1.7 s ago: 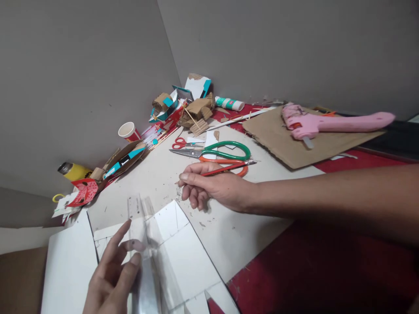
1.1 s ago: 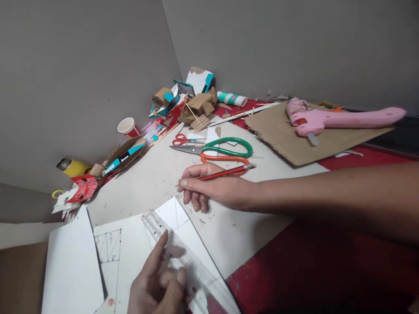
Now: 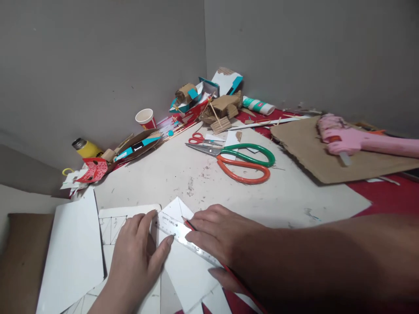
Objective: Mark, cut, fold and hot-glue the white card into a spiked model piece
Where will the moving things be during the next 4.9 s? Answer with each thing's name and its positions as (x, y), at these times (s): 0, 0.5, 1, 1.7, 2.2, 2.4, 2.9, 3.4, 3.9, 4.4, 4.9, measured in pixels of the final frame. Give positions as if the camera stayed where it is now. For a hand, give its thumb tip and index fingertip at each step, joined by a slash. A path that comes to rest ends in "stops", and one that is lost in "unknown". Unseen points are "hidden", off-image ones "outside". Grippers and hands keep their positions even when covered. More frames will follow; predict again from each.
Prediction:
clear plastic ruler: (208, 255) (204, 244) (204, 243) (200, 244) stops
red and black pencil: (213, 251) (198, 229) (203, 231) (205, 231) (203, 232) stops
left hand: (164, 236)/(158, 213) (160, 240)/(153, 231) (166, 251)/(163, 234) (183, 269)/(177, 242) stops
right hand: (212, 270)/(188, 245) (222, 263)/(195, 249) (228, 265)/(205, 253) (220, 255)/(200, 246) unknown

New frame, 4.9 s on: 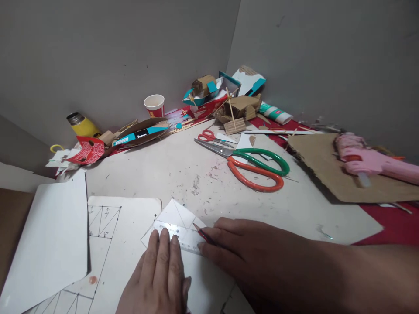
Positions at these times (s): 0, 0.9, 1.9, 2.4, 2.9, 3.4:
right hand: (215, 259)/(198, 249) (220, 271)/(196, 250) (226, 274)/(195, 255) (223, 275)/(196, 256) (222, 278)/(196, 257) (220, 270)/(193, 253)

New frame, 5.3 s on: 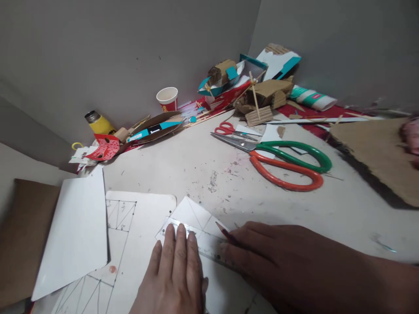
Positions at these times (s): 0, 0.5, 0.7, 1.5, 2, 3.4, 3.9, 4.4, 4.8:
clear plastic ruler: (215, 249) (218, 251) (218, 251) (228, 254) (229, 256) (228, 258) (228, 258) (225, 253) (228, 254)
red and black pencil: (229, 235) (229, 237) (228, 238) (278, 225) (215, 195) (217, 185) (217, 186) (216, 185) (214, 191)
left hand: (191, 269)/(194, 237) (192, 268)/(194, 237) (192, 269)/(193, 237) (189, 273)/(193, 238) (182, 270)/(194, 238) (194, 272)/(191, 238) (192, 272)/(191, 238) (191, 269)/(191, 235) (192, 268)/(189, 236)
right hand: (242, 269)/(216, 252) (251, 285)/(220, 255) (252, 287)/(220, 253) (209, 228)/(197, 235) (182, 208)/(182, 215) (184, 195)/(183, 204) (186, 197)/(184, 204) (186, 196)/(186, 202) (188, 207)/(186, 210)

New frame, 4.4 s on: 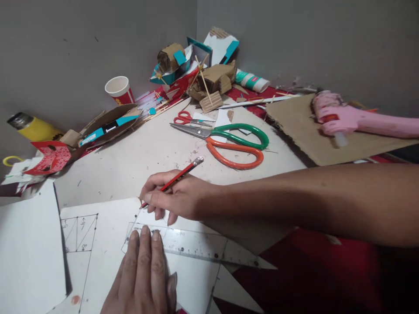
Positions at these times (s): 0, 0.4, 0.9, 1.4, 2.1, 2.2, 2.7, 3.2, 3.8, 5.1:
red and black pencil: (174, 181) (174, 187) (173, 189) (171, 199) (165, 205) (166, 205) (166, 205) (165, 213) (165, 221) (196, 208)
right hand: (144, 201)/(145, 207) (149, 212)/(148, 215) (154, 211)/(148, 218) (150, 219)/(143, 225) (144, 223)/(139, 229) (144, 224)/(140, 230) (148, 226)/(147, 232) (153, 227)/(162, 228) (157, 232)/(169, 234) (148, 208)/(158, 224)

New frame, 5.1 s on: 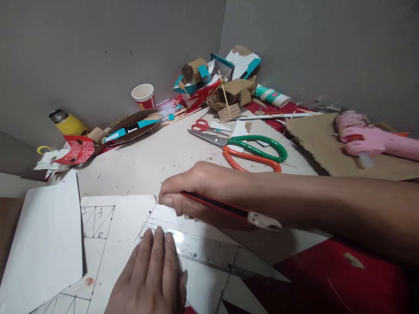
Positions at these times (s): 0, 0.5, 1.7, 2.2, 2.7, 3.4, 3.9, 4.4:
clear plastic ruler: (208, 250) (206, 263) hidden (165, 252) (179, 257) (153, 250) (159, 250) (164, 250)
red and black pencil: (216, 206) (187, 207) (191, 169) (197, 153) (195, 173) (190, 169) stops
white card with cut spikes: (204, 268) (207, 251) (201, 219) (205, 231) stops
right hand: (171, 201)/(178, 217) (170, 208)/(155, 204) (179, 168)/(170, 166) (162, 167)/(166, 170) (159, 194)/(165, 193) (175, 166)/(170, 167) stops

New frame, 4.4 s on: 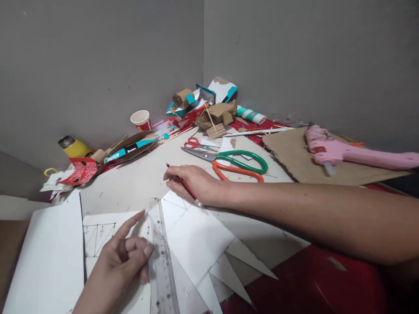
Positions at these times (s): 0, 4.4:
clear plastic ruler: (163, 264) (176, 259)
red and black pencil: (184, 185) (190, 175)
left hand: (152, 240)/(142, 215) (159, 268)/(165, 233)
right hand: (171, 183)/(166, 184) (168, 175)/(167, 182)

